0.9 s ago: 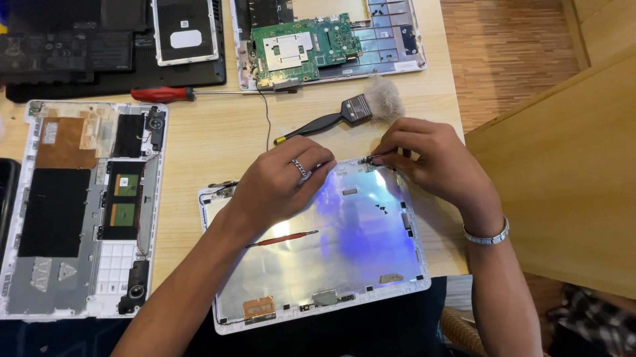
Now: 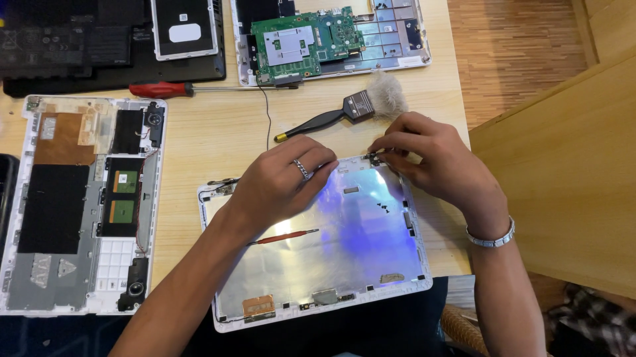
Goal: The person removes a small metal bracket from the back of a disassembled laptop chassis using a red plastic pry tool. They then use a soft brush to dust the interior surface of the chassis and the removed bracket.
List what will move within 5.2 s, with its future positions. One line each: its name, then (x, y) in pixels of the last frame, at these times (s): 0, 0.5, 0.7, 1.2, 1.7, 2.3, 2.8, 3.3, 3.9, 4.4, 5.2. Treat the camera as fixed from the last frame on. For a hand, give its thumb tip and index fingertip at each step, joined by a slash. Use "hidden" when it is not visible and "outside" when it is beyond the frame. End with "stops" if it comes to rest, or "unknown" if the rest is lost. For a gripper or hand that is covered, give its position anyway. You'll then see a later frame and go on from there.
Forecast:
black-handled dusting brush: (350, 108) (350, 108) (350, 108) (350, 108) (350, 108) (350, 108) (353, 111) (339, 114) (360, 156) (367, 170) (314, 90)
small metal hinge bracket: (375, 158) (376, 155) (375, 155) (377, 155) (377, 155) (381, 142) (387, 135) (388, 128) (376, 122) (381, 126) (377, 133)
white laptop lid with silver lining: (317, 241) (317, 241) (317, 241) (317, 241) (317, 241) (317, 241) (317, 241) (317, 241) (317, 241) (317, 241) (305, 247)
left hand: (335, 162)/(337, 161) (336, 163)/(337, 164) (337, 164)/(336, 166) (336, 164)/(337, 162) (336, 164)/(338, 163) (333, 161)/(333, 161) (303, 135)/(304, 120) (341, 111)/(340, 105) (367, 159)/(368, 148) (361, 169)/(368, 163) (309, 104)/(311, 89)
right hand: (381, 156)/(375, 150) (376, 161)/(372, 152) (372, 160)/(369, 151) (374, 163)/(371, 152) (374, 163)/(371, 152) (383, 137)/(375, 131) (391, 127)/(385, 124) (393, 121)/(385, 118) (384, 128)/(379, 118) (381, 124)/(384, 122) (368, 142)/(338, 133)

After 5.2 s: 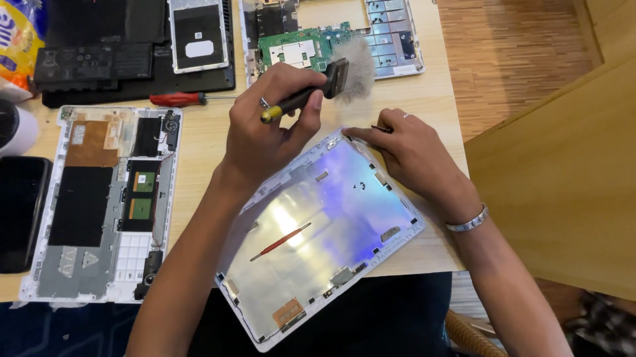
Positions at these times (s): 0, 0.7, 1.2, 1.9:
black-handled dusting brush: (322, 85) (258, 115) (313, 143) (341, 120)
white laptop lid with silver lining: (314, 236) (321, 215) (327, 223) (327, 223)
left hand: (317, 96)/(319, 83) (247, 123)/(250, 114) (301, 143)/(305, 134) (352, 130)/(351, 124)
right hand: (373, 138)/(345, 130) (407, 124)/(393, 137) (390, 121)/(384, 121) (392, 120)/(387, 123)

